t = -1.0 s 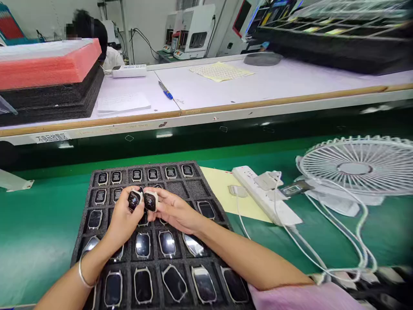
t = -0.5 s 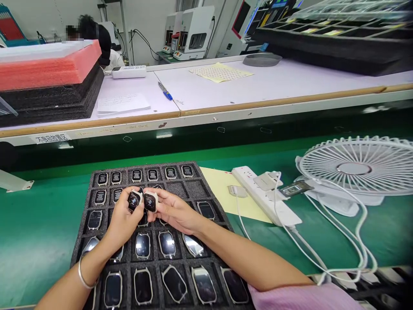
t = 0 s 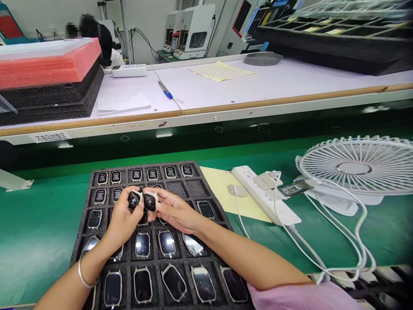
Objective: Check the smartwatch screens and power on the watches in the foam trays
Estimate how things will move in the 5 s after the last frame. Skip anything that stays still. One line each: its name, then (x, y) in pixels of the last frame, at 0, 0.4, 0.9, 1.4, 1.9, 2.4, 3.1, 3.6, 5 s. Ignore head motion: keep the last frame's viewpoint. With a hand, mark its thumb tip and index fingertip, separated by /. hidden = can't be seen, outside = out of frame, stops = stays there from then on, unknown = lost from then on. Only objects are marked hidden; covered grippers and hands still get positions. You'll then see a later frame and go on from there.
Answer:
silver square smartwatch: (150, 201) (150, 201) (157, 191) stops
left hand: (142, 201)/(137, 189) (142, 201)/(138, 190) (137, 189)/(136, 180) (142, 197)/(139, 187) (143, 201)/(140, 190) (143, 200)/(139, 190) (144, 200)/(141, 193) (143, 199)/(140, 192) (147, 201)/(141, 184)
right hand: (156, 205)/(144, 191) (156, 206)/(145, 191) (158, 192)/(153, 183) (155, 200)/(152, 186) (154, 199)/(151, 187) (153, 202)/(151, 188) (154, 197)/(153, 189) (155, 204)/(152, 189) (155, 203)/(152, 186)

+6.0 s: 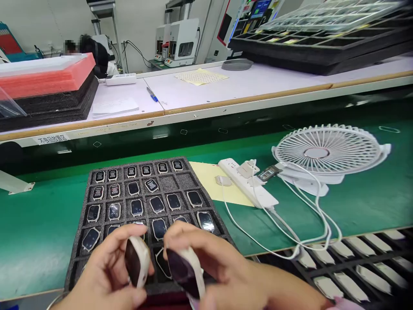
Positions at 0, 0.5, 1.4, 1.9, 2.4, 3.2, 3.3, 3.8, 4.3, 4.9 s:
silver square smartwatch: (137, 261) (143, 238) (127, 174) (132, 179) (134, 175) (136, 176) (135, 176) (134, 177) (138, 179) (138, 179)
silver square smartwatch: (185, 271) (172, 225) (146, 169) (147, 176) (148, 173) (149, 173) stops
left hand: (149, 283)/(141, 228) (152, 249)/(149, 220) (138, 180)/(128, 164) (141, 183)/(132, 169) (140, 181)/(132, 166) (138, 183)/(133, 166) (138, 183)/(133, 166) (141, 181)/(134, 168) (138, 181)/(137, 170) (136, 181)/(136, 170)
right hand: (204, 289)/(171, 235) (177, 235)/(163, 210) (148, 170)/(142, 162) (149, 178)/(144, 169) (150, 179)/(145, 166) (150, 181)/(146, 166) (150, 181)/(146, 166) (148, 181)/(145, 167) (147, 178)/(146, 170) (146, 182)/(146, 170)

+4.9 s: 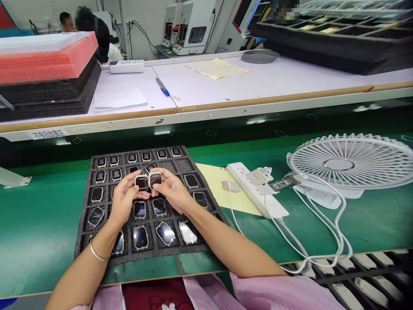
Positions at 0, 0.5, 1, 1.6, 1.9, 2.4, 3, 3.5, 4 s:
silver square smartwatch: (141, 183) (131, 151) (107, 76) (94, 30) (85, 8) (122, 146) (136, 181) (139, 184) (138, 184)
silver square smartwatch: (155, 180) (150, 149) (150, 67) (161, 10) hidden (167, 137) (157, 179) stops
left hand: (140, 185)/(140, 171) (136, 164)/(128, 132) (126, 100)/(95, 25) unknown
right hand: (151, 187)/(151, 172) (156, 144)/(146, 136) (159, 54)/(140, 34) (167, 51)/outside unknown

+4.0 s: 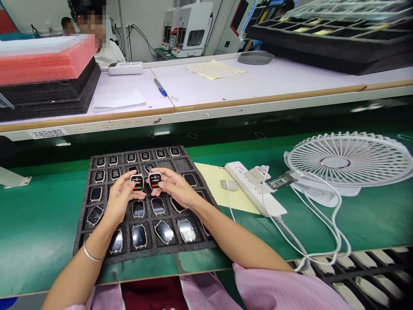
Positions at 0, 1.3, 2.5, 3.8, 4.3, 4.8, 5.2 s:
silver square smartwatch: (137, 183) (123, 181) (140, 189) (141, 191) (133, 178) (124, 161) (166, 159)
silver square smartwatch: (155, 180) (172, 176) (154, 186) (156, 188) (180, 175) (206, 160) (189, 162)
left hand: (137, 180)/(135, 171) (120, 189)/(117, 166) (147, 198)/(140, 177) (146, 192)/(141, 183) unknown
right hand: (156, 185)/(151, 171) (183, 175)/(172, 161) (153, 195)/(150, 176) (153, 189)/(151, 180) unknown

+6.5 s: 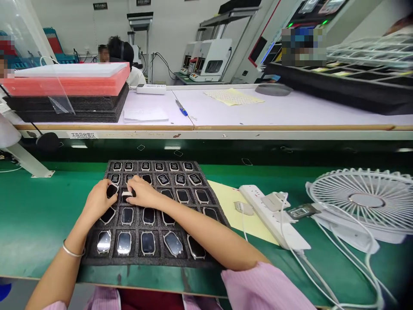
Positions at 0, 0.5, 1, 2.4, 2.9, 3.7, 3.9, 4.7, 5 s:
silver square smartwatch: (112, 190) (148, 185) (143, 191) (146, 195) (145, 195) (146, 195) (146, 195) (148, 189) (152, 190)
silver square smartwatch: (127, 193) (159, 188) (160, 193) (162, 194) (163, 194) (163, 195) (163, 194) (163, 191) (164, 191)
left hand: (115, 193)/(112, 186) (154, 190)/(153, 180) (152, 194)/(147, 185) (154, 196)/(150, 189) (152, 196)/(148, 188) (153, 197)/(149, 189) (154, 196)/(149, 188) (156, 193)/(149, 184) (153, 189)/(149, 180)
right hand: (129, 200)/(129, 195) (158, 188)/(153, 183) (162, 197)/(155, 187) (167, 195)/(157, 187) (167, 196)/(158, 187) (167, 197)/(159, 188) (167, 196)/(158, 188) (167, 190)/(158, 184) (166, 191)/(160, 182)

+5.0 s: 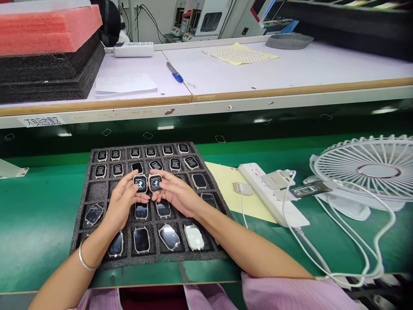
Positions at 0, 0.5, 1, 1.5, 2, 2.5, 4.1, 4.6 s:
left hand: (140, 183)/(137, 171) (144, 186)/(139, 177) (145, 189)/(140, 179) stops
right hand: (157, 184)/(150, 171) (155, 189)/(152, 177) (154, 188)/(152, 177) (155, 194)/(152, 177) (155, 184)/(154, 179) (154, 191)/(153, 180) unknown

